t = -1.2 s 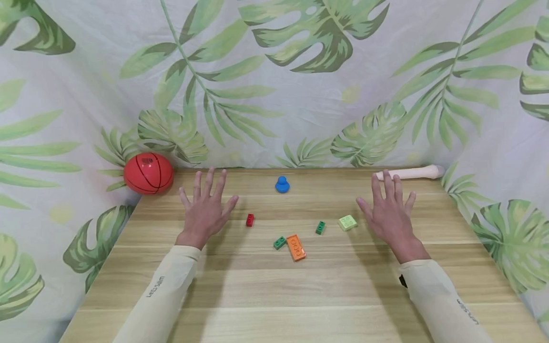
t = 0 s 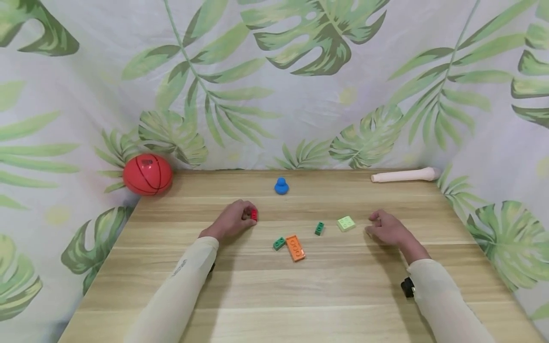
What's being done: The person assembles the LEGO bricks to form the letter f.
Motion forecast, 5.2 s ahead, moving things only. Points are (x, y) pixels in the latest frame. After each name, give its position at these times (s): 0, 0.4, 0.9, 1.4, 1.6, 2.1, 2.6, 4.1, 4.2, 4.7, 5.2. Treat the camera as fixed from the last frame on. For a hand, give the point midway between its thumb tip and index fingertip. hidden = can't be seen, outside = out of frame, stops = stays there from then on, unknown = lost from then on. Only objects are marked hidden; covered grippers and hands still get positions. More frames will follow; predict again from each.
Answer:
small red LEGO brick: (255, 215) (265, 214) (265, 214) (265, 215) (266, 216) (266, 215) (265, 217) hidden hidden (267, 220) (268, 219)
small dark green LEGO brick: (319, 229) (319, 229) (319, 229) (319, 228) (319, 228) (314, 225) (275, 209) (267, 211) stops
left hand: (246, 219) (257, 217) stops
right hand: (356, 222) (341, 220) (314, 222) (310, 228) (308, 228) (301, 225) (264, 208) (255, 213) (255, 213) (266, 212) (284, 239)

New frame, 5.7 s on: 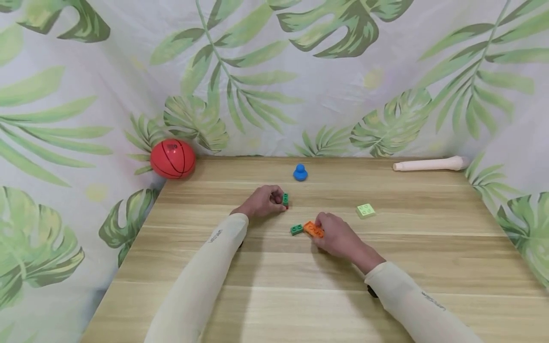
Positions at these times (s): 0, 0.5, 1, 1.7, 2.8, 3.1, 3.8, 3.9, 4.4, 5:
orange LEGO plate: (314, 230) (324, 226) (323, 222) (321, 213) (289, 198) stops
right hand: (306, 231) (319, 217) (312, 223) (310, 213) (280, 198) (280, 199) (280, 198) (280, 197) (281, 198) (317, 198)

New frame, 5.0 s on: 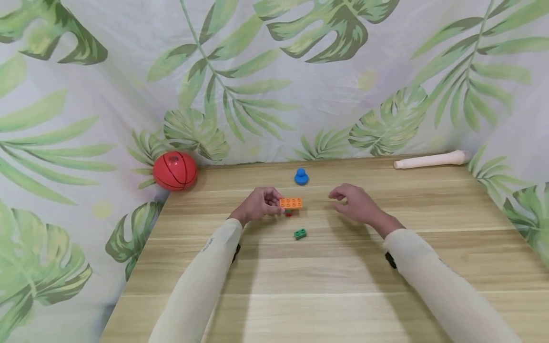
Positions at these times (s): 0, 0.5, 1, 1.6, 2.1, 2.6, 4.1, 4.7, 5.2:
small dark green LEGO brick: (300, 233) (300, 233) (302, 232) (305, 227) (297, 201) (289, 198) stops
right hand: (318, 201) (300, 225) (290, 234) (293, 230) (287, 203) (278, 199) (276, 203) (280, 200) (328, 195)

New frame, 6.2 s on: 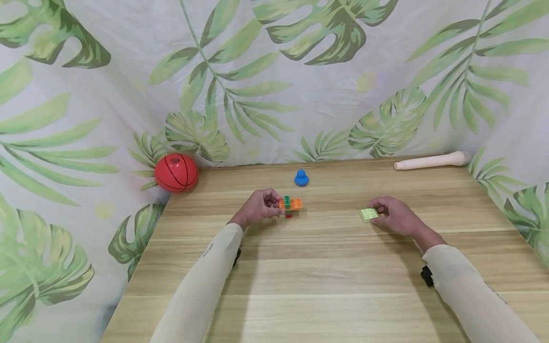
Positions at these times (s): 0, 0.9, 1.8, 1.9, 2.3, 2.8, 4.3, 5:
light green square LEGO plate: (369, 213) (367, 214) (300, 195) (296, 194) (290, 196) (290, 196) (292, 197) (295, 194)
right hand: (357, 213) (355, 215) (290, 195) (285, 194) (278, 195) (279, 196) (285, 198) (292, 202)

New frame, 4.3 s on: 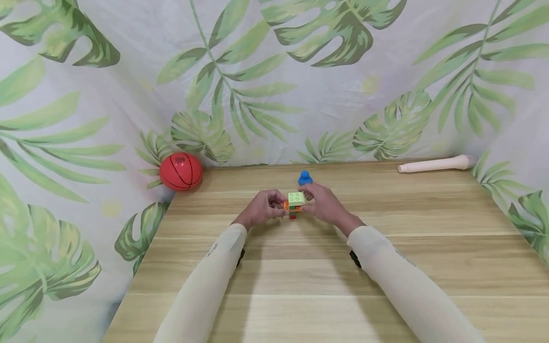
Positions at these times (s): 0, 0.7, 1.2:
right hand: (289, 199) (295, 203) (299, 209)

